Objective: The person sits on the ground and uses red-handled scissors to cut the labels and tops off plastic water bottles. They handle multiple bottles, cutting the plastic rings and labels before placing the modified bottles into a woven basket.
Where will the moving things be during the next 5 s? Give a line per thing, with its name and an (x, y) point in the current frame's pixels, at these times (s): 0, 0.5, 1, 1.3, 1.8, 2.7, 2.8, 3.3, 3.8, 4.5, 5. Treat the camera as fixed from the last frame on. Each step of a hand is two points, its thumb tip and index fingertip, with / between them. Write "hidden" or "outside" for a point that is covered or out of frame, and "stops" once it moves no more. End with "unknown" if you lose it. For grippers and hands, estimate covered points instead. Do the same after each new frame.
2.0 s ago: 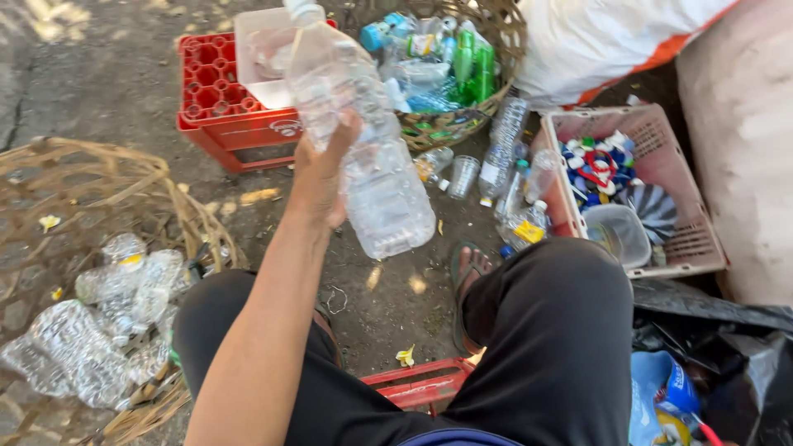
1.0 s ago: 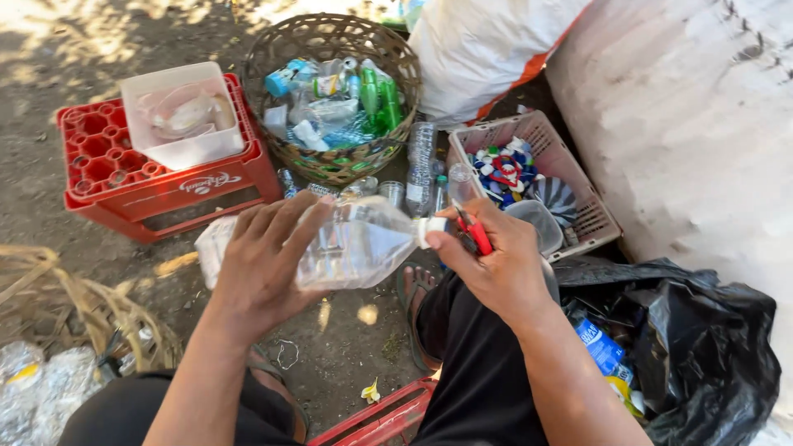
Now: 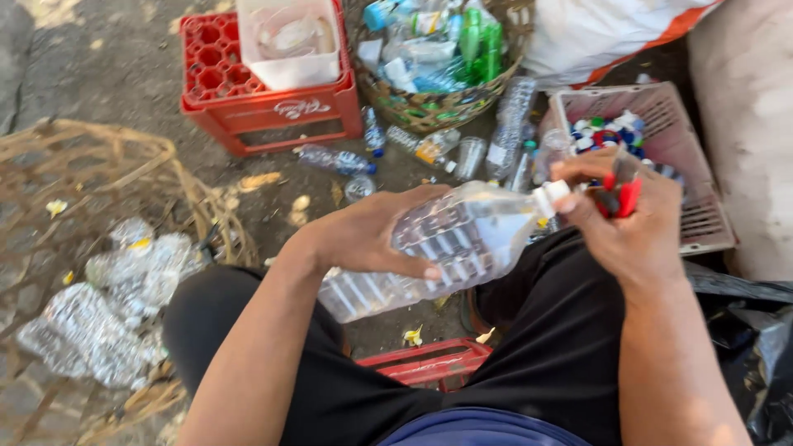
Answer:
large clear plastic bottle: (434, 251) (406, 225) (374, 207) (368, 241) (365, 252) stops
red-handled cutting tool: (628, 195) (685, 134) (601, 107) (424, 237) (416, 267) (409, 279) (408, 277) (410, 274) (407, 280) (411, 285) (425, 251)
white bottle cap: (559, 195) (635, 133) hidden hidden hidden hidden hidden hidden hidden hidden hidden
left hand: (425, 280)/(440, 197) (408, 235)/(417, 175) (368, 189)/(325, 162) (366, 227)/(315, 236) (358, 248)/(308, 251) (361, 249)/(317, 242) (360, 249)/(317, 242) (360, 249)/(315, 242) (358, 251)/(313, 241) (359, 248)/(316, 237) (361, 251)/(308, 241)
right hand: (552, 202)/(562, 170) (629, 148)/(649, 122) (579, 132)/(577, 134) (419, 251)/(439, 262) (415, 270)/(432, 286) (407, 277)/(426, 295) (406, 276)/(425, 295) (408, 270)/(426, 288) (406, 276)/(424, 293) (407, 283)/(428, 301) (426, 252)/(445, 274)

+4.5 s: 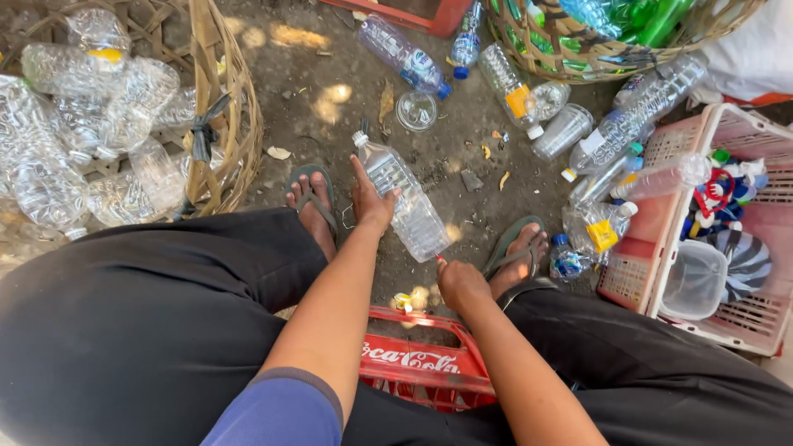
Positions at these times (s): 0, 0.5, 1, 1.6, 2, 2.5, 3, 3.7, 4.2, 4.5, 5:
red-handled cutting tool: (440, 260) (472, 229) (429, 249) (435, 234) (445, 246) (446, 265) (448, 273) (443, 275) (439, 276) (433, 271) (434, 282)
left hand: (394, 190)/(349, 156) (394, 194)/(337, 156) (397, 177)/(334, 146) (411, 189)/(367, 142) (411, 189)/(368, 148) (410, 189)/(366, 148) (407, 190)/(365, 151) (404, 195)/(362, 155) (393, 191)/(350, 154) (393, 193)/(349, 156) (392, 198)/(349, 161)
right hand: (439, 259)/(450, 283) (475, 233)/(481, 261) (437, 250)/(441, 268) (433, 233)/(443, 257) (445, 249)/(453, 274) (448, 262)/(451, 287) (451, 265)/(448, 289) (444, 279)/(445, 295) (437, 276)/(444, 286) (432, 274)/(439, 286) (434, 280)/(442, 299)

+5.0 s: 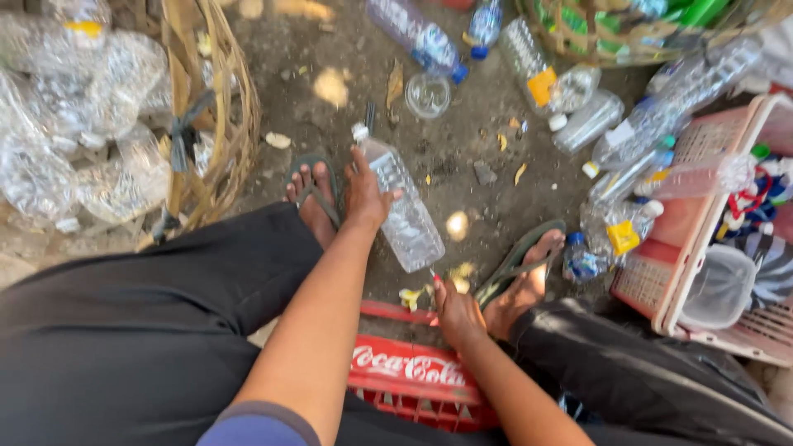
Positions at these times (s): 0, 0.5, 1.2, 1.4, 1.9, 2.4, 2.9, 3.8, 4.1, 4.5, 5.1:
red-handled cutting tool: (436, 281) (430, 278) (430, 275) (442, 299) (466, 274) (460, 266) (436, 272) (441, 275) (438, 272) (440, 270) (436, 276)
left hand: (396, 190)/(350, 148) (394, 191)/(348, 149) (395, 190)/(348, 146) (393, 190)/(349, 144) (426, 203)/(378, 129) (422, 204)/(365, 146) (419, 202)/(379, 144) (419, 204)/(380, 150) (421, 205)/(381, 148) (419, 203)/(380, 145) (416, 201)/(381, 144)
right hand: (436, 280)/(444, 298) (430, 279)/(442, 300) (429, 275)/(442, 295) (447, 295)/(458, 314) (468, 279)/(483, 291) (463, 270)/(473, 285) (433, 272)/(444, 294) (443, 278)/(451, 301) (437, 269)/(443, 296) (439, 265)/(443, 295) (437, 276)/(439, 304)

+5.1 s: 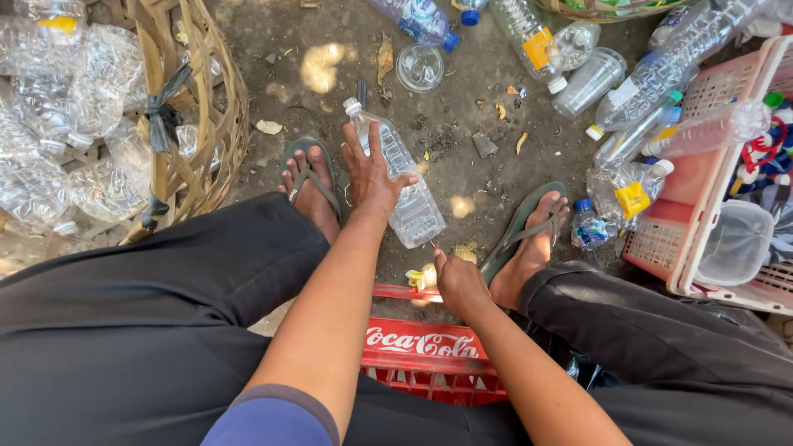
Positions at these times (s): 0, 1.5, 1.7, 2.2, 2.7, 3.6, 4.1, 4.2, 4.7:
red-handled cutting tool: (437, 251) (444, 246) (432, 243) (423, 245) (427, 240) (431, 271) (414, 184) (413, 182) (408, 180)
left hand: (412, 176)/(370, 119) (390, 170)/(341, 143) (390, 170)/(348, 142) (390, 170)/(351, 145) (390, 170)/(349, 143) (388, 170)/(352, 138) (379, 127)/(351, 85) (383, 135)/(363, 103) (383, 140)/(371, 114)
right hand: (438, 250)/(443, 280) (446, 254)/(457, 272) (433, 250)/(444, 270) (427, 248)/(435, 275) (429, 247)/(429, 276) (434, 267)/(444, 287) (415, 188)/(430, 210) (413, 183)/(429, 205) (405, 173)/(418, 198)

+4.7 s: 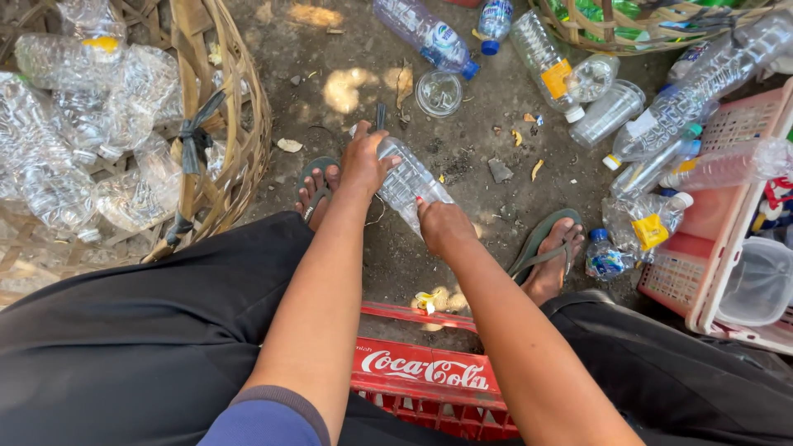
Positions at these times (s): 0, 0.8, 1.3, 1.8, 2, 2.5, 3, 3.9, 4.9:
large clear plastic bottle: (406, 186) (409, 188) (419, 177) (419, 177) (418, 175) (421, 175) (421, 179) (401, 196) (416, 198)
red-handled cutting tool: (420, 201) (501, 184) (447, 154) (434, 140) (427, 131) (441, 132) (449, 154) (417, 174) (412, 197)
left hand: (397, 161)/(387, 135) (433, 181)/(350, 140) (439, 193)/(392, 151) (420, 185)/(405, 151) (419, 182)/(405, 150) (422, 185)/(413, 152) (424, 185)/(412, 153) (417, 207)/(359, 168) (380, 133)/(375, 139)
right hand: (418, 193)/(429, 218) (505, 189)/(503, 222) (452, 160)/(443, 190) (434, 140)/(443, 168) (428, 137)/(440, 154) (442, 138)/(449, 171) (451, 133)/(450, 169) (424, 182)/(427, 209) (410, 200)/(427, 223)

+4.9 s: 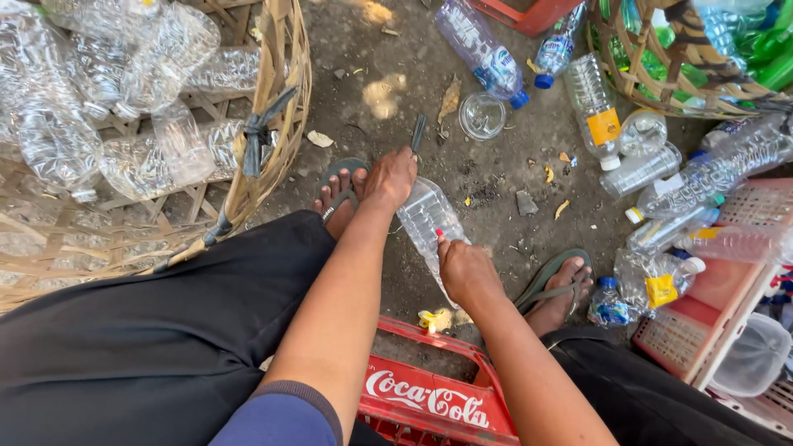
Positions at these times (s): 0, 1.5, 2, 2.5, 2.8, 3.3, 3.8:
large clear plastic bottle: (436, 232) (432, 241) (491, 219) (479, 237) (481, 238) (462, 247) (465, 255)
red-handled cutting tool: (440, 234) (432, 237) (479, 233) (462, 232) (460, 231) (466, 251) (498, 251)
left hand: (414, 161)/(406, 165) (404, 161)/(397, 169) (420, 192)/(423, 184) (425, 198)/(429, 188) (424, 198)/(428, 191) (417, 195)/(424, 192) (417, 206)/(430, 191)
right hand: (439, 237)/(448, 263) (434, 234)/(443, 259) (485, 234)/(491, 267) (464, 229)/(481, 254) (457, 221)/(472, 246) (474, 247)/(482, 276) (505, 256)/(503, 279)

